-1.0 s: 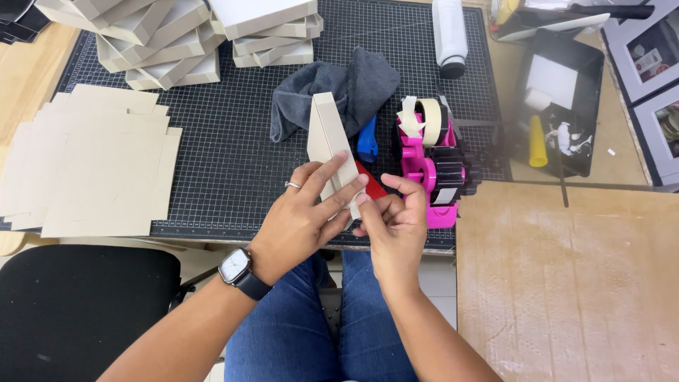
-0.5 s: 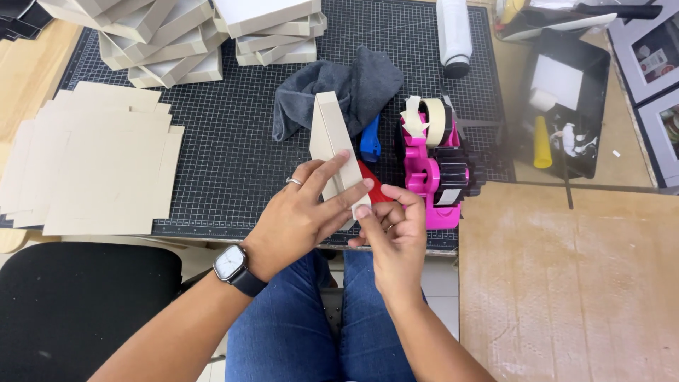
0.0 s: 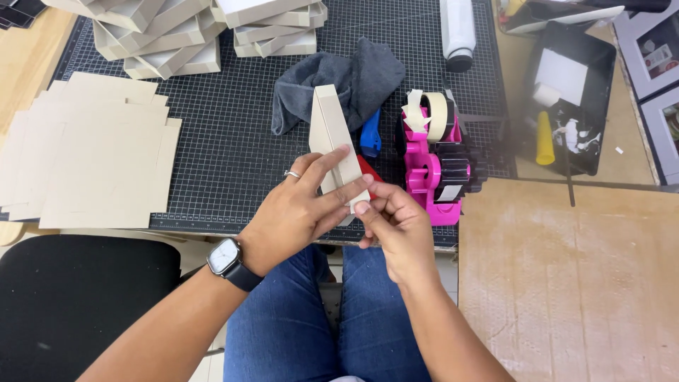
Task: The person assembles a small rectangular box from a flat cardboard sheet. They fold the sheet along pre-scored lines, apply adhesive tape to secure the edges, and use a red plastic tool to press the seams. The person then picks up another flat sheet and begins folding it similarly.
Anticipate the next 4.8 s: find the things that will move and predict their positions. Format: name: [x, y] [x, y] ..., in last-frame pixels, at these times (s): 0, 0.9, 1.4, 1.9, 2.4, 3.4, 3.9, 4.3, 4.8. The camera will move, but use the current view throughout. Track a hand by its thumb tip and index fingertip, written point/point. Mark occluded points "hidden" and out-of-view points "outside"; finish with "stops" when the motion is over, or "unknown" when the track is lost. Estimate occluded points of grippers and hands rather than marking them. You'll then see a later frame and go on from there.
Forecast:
shallow cardboard box: [334, 146] [335, 148] [338, 152] [297, 178] [313, 202] [318, 213] [322, 209] [301, 207] [258, 178]
red plastic scraper tool: [369, 174] [369, 174] [370, 177] [364, 184] [346, 227] [303, 237] [305, 242] [401, 160] [364, 174]
left hand: [350, 205]/[370, 180] [347, 213]/[370, 181] [336, 210]/[363, 177] [316, 217]/[335, 199] [316, 230]/[308, 217] [326, 241]/[316, 234] [324, 246]/[314, 235] [315, 246]/[306, 238] [305, 230]/[300, 231]
right hand: [359, 204]/[364, 185] [345, 211]/[358, 207] [376, 191]/[367, 176] [371, 199]/[371, 176] [371, 214]/[363, 205] [337, 221]/[320, 212] [337, 225]/[318, 217] [404, 168]/[429, 131] [373, 189]/[369, 167]

